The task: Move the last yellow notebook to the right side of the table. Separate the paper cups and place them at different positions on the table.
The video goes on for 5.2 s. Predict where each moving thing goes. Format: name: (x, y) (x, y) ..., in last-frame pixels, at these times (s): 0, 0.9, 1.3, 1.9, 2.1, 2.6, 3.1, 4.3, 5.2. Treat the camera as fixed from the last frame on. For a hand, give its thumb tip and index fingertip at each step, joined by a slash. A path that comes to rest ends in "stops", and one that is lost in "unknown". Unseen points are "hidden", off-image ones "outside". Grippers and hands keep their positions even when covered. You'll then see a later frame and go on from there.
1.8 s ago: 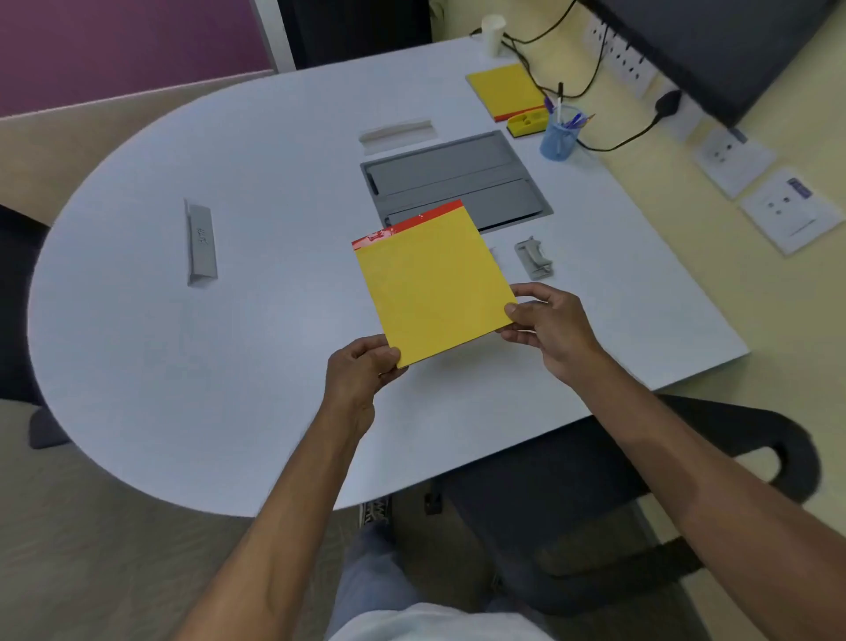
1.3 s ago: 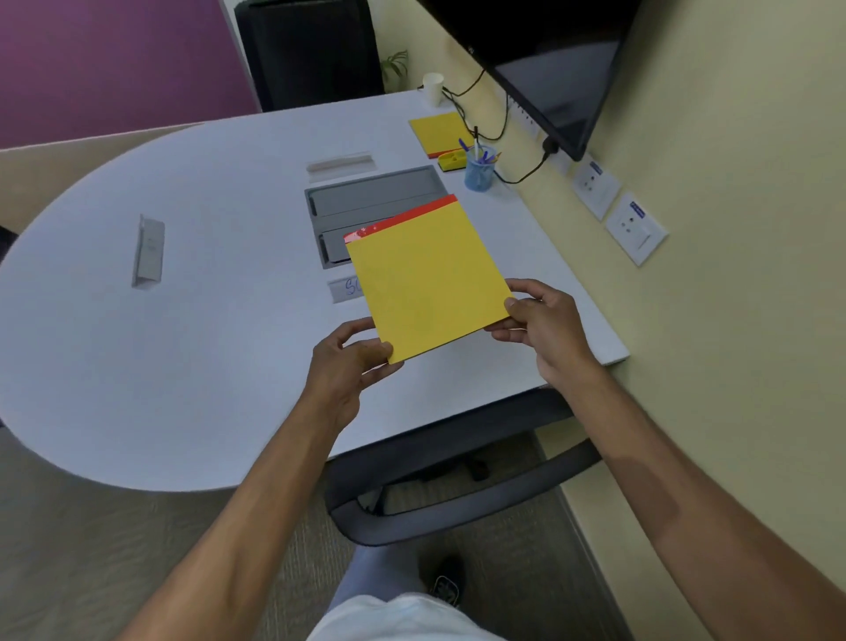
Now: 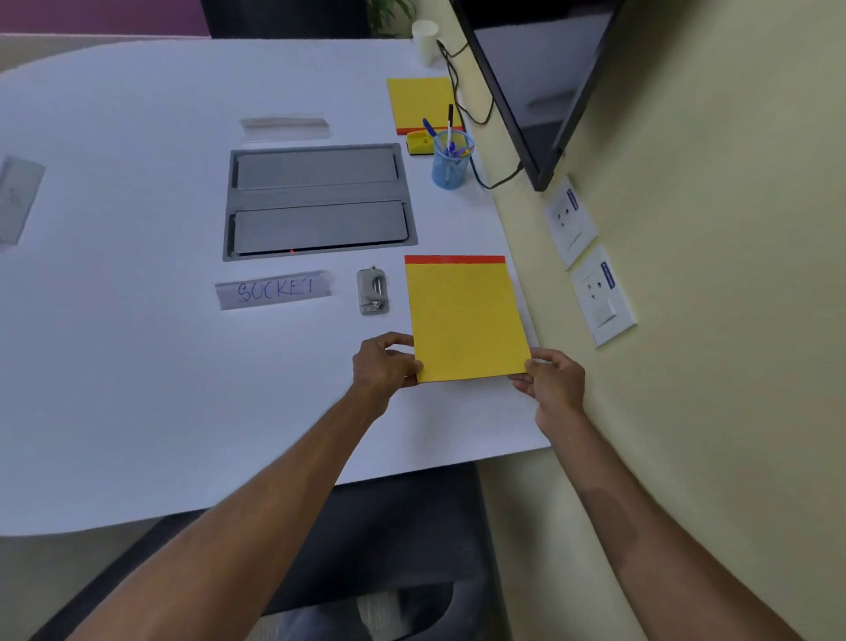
yellow notebook with red binding: (465, 319) (481, 329) stops
small grey hole punch: (373, 291) (373, 291) (373, 291) (373, 291) (375, 289) (471, 243) stops
left hand: (416, 372)/(415, 350) (445, 367)/(444, 356) (423, 346)/(415, 338) (359, 329)/(341, 298) (360, 320)/(349, 293) (411, 277)/(390, 251) (412, 278)/(390, 252) (373, 302)/(354, 261) outside
right hand: (530, 371)/(526, 357) (524, 370)/(534, 364) (498, 362)/(511, 348) (375, 324)/(368, 267) (374, 312)/(377, 268) (452, 250)/(488, 237) (455, 249)/(491, 240) (409, 302)/(414, 293) outside

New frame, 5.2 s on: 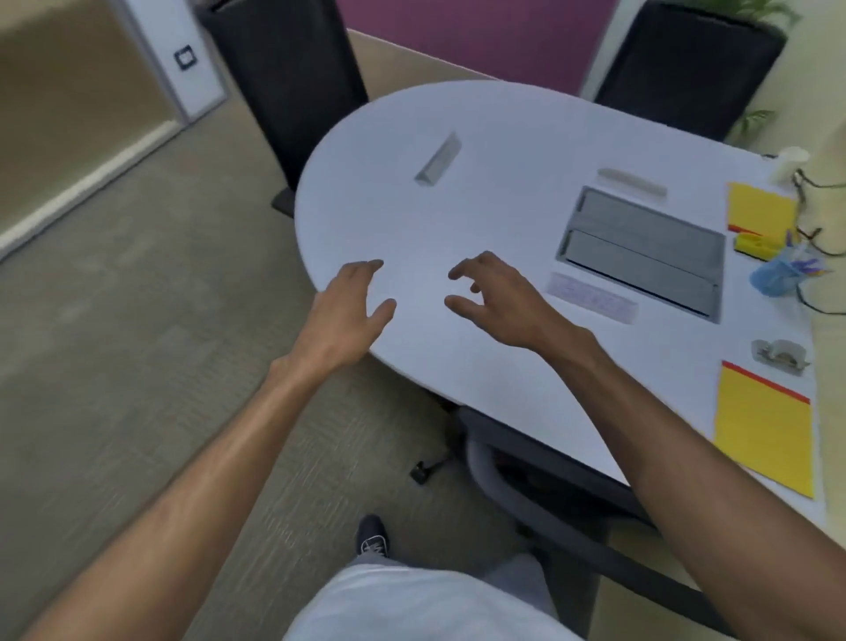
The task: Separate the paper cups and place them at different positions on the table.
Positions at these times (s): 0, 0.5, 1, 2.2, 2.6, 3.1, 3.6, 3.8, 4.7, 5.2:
left hand: (391, 299)/(375, 260) (158, 252)/(132, 219) (79, 119)/(50, 94) outside outside outside outside outside outside outside
right hand: (449, 299)/(453, 279) (220, 240)/(226, 223) (125, 122)/(127, 110) outside outside outside outside outside outside outside

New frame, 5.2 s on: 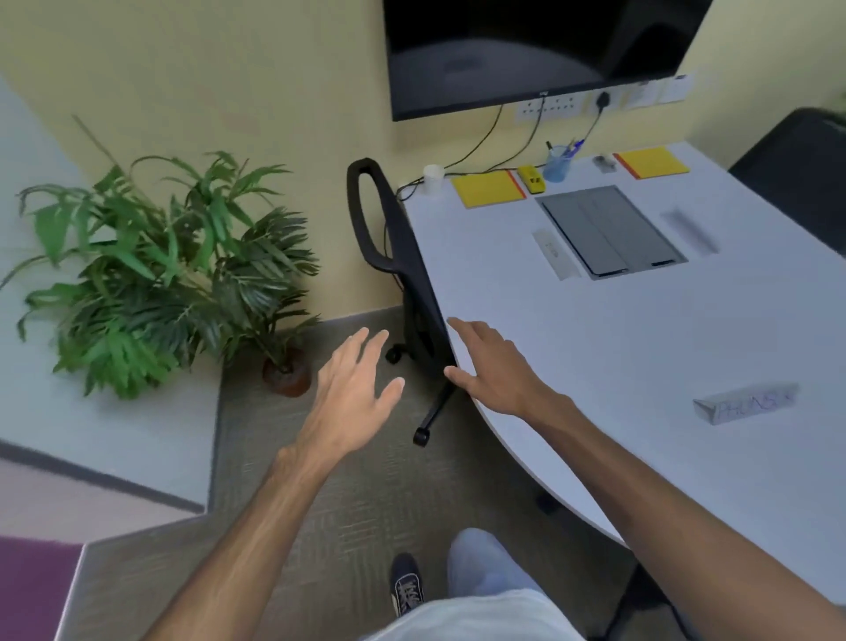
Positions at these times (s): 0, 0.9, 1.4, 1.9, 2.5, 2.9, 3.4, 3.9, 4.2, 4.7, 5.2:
white paper cup: hidden hidden hidden hidden hidden hidden hidden (518, 236) (571, 260) (596, 276) (591, 286)
white paper cup: (434, 178) (434, 178) (434, 178) (432, 177) (442, 176) (466, 199) (491, 212) (523, 214) (536, 235) (558, 250) (556, 254)
left hand: (399, 376)/(380, 328) (434, 199)/(433, 181) (438, 170)/(428, 146) (431, 180)/(432, 173) (445, 175)/(437, 178) (466, 183)/(453, 190) (491, 178)/(485, 190) (523, 183)/(520, 186) (538, 205)/(537, 215) (562, 221)/(560, 231) (561, 225)/(560, 232)
right hand: (447, 368)/(453, 318) (469, 232)/(475, 224) (450, 199)/(459, 195) (446, 206)/(454, 207) (450, 204)/(457, 206) (452, 189)/(483, 188) (470, 204)/(497, 205) (503, 242)/(530, 241) (551, 262)/(581, 268) (579, 283)/(603, 280) (575, 292)/(598, 291)

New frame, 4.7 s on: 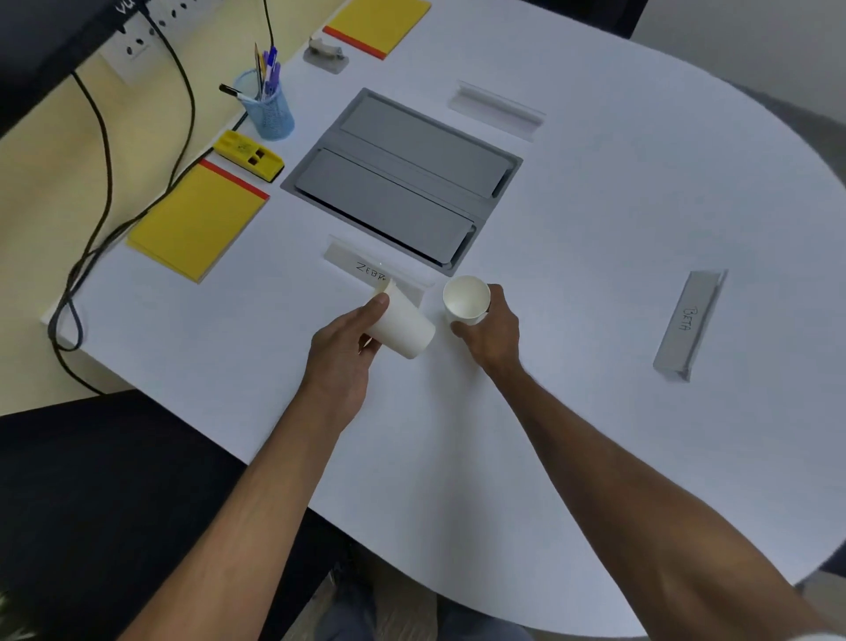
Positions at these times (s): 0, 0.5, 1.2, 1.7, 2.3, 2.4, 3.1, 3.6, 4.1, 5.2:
white paper cup: (399, 321) (406, 329) (438, 398) (540, 623) outside outside outside outside outside outside
left hand: (382, 304)/(383, 301) (386, 312)/(387, 308) (421, 377)/(427, 372) (540, 621)/(531, 557) outside outside outside outside outside outside
right hand: (455, 329)/(478, 298) (453, 334)/(477, 307) (499, 387)/(502, 369) outside/(555, 584) outside outside outside outside outside outside

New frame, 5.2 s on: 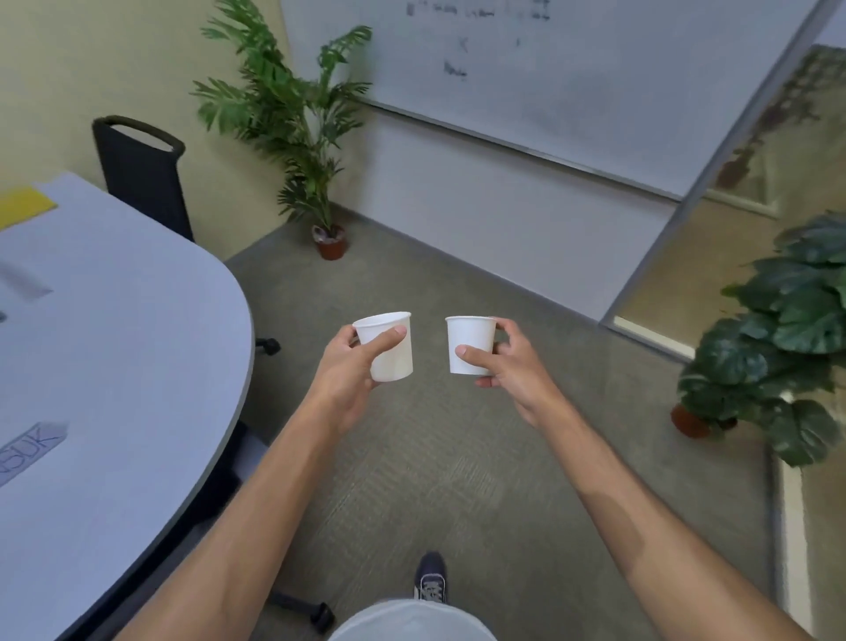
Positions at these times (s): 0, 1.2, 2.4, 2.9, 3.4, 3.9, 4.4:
white paper cup: (386, 346) (197, 256) (71, 380) stops
white paper cup: (471, 345) (244, 200) (100, 266) (89, 264) (83, 243) (61, 231) (44, 265)
left hand: (400, 325)/(385, 316) (200, 232)/(165, 256) (90, 360)/(52, 391) (91, 356)/(53, 395) (57, 325)/(12, 357) (36, 288)/(9, 299) (38, 277)/(10, 297)
right hand: (455, 344)/(475, 317) (238, 204)/(228, 193) (113, 275)/(87, 261) (96, 266)/(78, 261) (82, 246)/(69, 241) (62, 240)/(46, 228) (63, 273)/(36, 265)

